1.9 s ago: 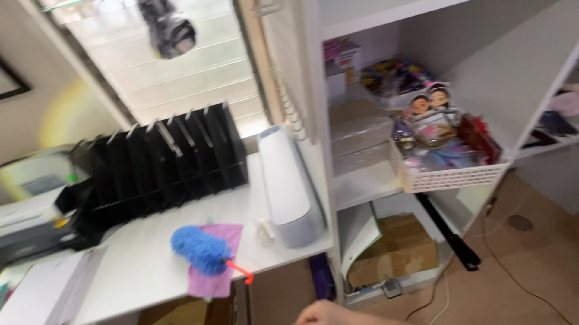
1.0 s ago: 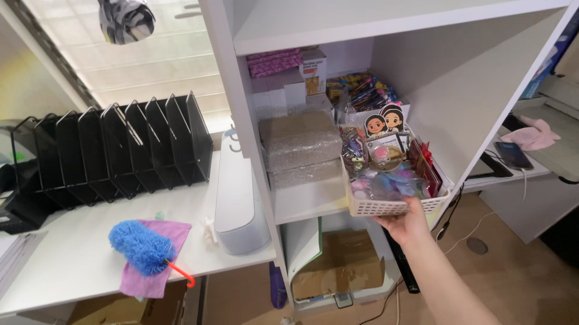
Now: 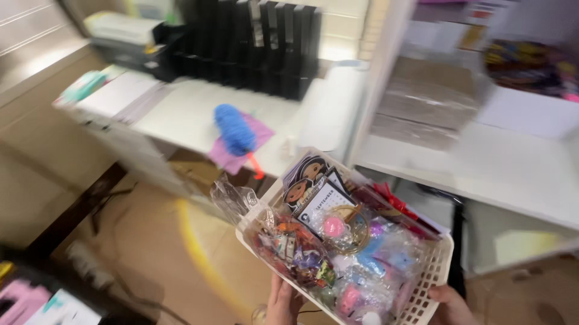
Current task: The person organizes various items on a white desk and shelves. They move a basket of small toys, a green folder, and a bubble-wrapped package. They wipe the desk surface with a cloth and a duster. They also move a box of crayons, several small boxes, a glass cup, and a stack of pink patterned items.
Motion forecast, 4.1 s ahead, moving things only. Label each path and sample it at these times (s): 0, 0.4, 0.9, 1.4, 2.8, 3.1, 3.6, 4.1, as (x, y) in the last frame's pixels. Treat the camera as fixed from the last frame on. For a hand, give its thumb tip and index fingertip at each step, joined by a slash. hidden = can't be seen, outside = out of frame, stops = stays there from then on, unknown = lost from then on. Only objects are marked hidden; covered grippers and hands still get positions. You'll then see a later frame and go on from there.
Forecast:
white plastic basket of trinkets: (344, 244) (233, 245) (150, 224) (108, 168) (86, 86) (81, 78) (85, 75) (90, 76)
round wooden ornament in clear wrap: (346, 229) (346, 229) (346, 229) (346, 229) (118, 99) (134, 97) (225, 123) (221, 141)
left hand: (291, 279)/(283, 258) (229, 289)/(205, 280) (143, 279)/(138, 268) (121, 211)/(118, 202) (85, 110)/(79, 115) (79, 103)/(75, 104) (108, 101)/(107, 86) (109, 104)/(117, 95)
right hand: (429, 296)/(405, 287) (313, 258)/(303, 253) (226, 228)/(222, 224) (198, 151)/(194, 151) (110, 100)/(115, 88) (125, 88)/(117, 83) (199, 108)/(203, 109) (198, 125)/(201, 127)

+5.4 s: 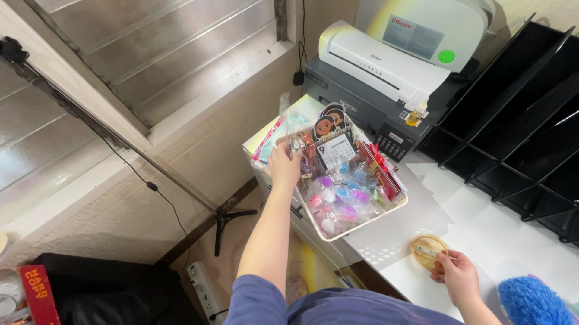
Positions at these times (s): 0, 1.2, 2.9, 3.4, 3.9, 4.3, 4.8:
white plastic basket of trinkets: (341, 176) (340, 173) (381, 199) stops
round wooden ornament in clear wrap: (429, 252) (421, 254) outside outside (321, 167) stops
left hand: (300, 155)/(291, 149) (324, 205)/(293, 201) unknown
right hand: (442, 258)/(444, 259) (435, 260)/(436, 257) outside unknown

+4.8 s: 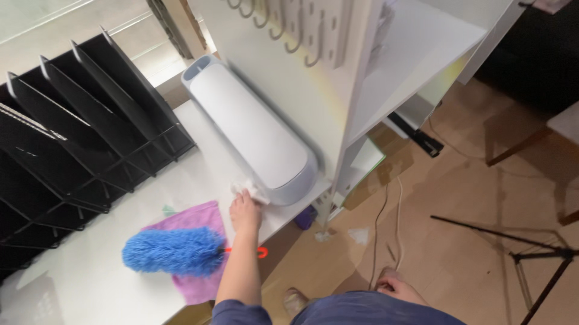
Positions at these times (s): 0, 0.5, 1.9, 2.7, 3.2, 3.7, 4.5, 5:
crumpled white tissue: (251, 190) (286, 215) hidden (303, 296) stops
green and blue folder-like mats: (359, 164) (359, 164) (359, 164) (359, 164) (359, 164) (359, 164) (372, 193) (398, 262)
left hand: (253, 207)/(245, 193) (284, 232)/(287, 232) outside (388, 299)/(380, 301) unknown
right hand: (377, 293)/(376, 287) (434, 254)/(432, 249) (381, 243)/(372, 236) (430, 184)/(417, 184) (432, 190)/(420, 189) (393, 152)/(389, 158) (406, 205)/(395, 210) (412, 194)/(396, 192)

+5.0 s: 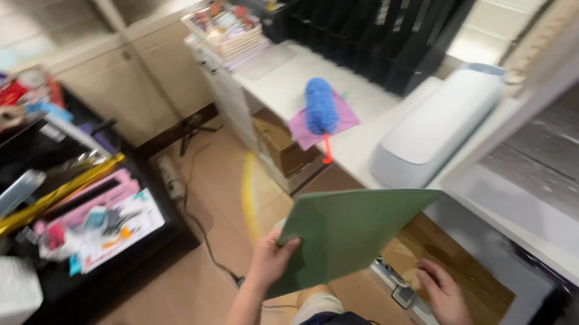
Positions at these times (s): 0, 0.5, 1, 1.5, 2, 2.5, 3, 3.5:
green and blue folder-like mats: (348, 235) (355, 253) (239, 236) (181, 225) (157, 175) (124, 171) outside (56, 147)
left hand: (299, 246)/(301, 241) (265, 254)/(257, 240) (182, 261)/(181, 255) (116, 254)/(116, 252) (103, 204)/(59, 203) (63, 160)/(51, 162) outside (35, 157)/(36, 158)

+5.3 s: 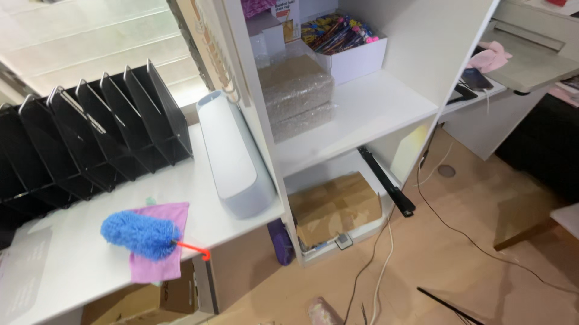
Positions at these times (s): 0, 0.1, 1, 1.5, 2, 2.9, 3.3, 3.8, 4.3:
bubble-wrapped brown package: (297, 93) (297, 93) (297, 93) (304, 103) (308, 109) (344, 84) (352, 87) (380, 111) (403, 157)

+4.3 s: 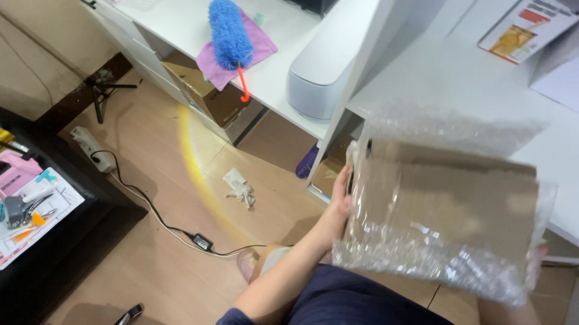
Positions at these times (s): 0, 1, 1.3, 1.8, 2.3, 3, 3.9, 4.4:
bubble-wrapped brown package: (441, 217) (187, 255) (181, 231) (206, 142) (206, 98) (168, 26) outside outside
left hand: (350, 202)/(346, 173) (127, 317)/(132, 295) (137, 272)/(135, 258) (153, 159)/(152, 157) (151, 108)/(159, 110) (117, 29)/(132, 42) outside/(129, 11) outside/(127, 8)
right hand: (523, 250)/(530, 253) (235, 245)/(232, 221) (216, 207)/(211, 201) (246, 126)/(240, 130) (248, 97)/(243, 98) (205, 16)/(200, 29) outside outside

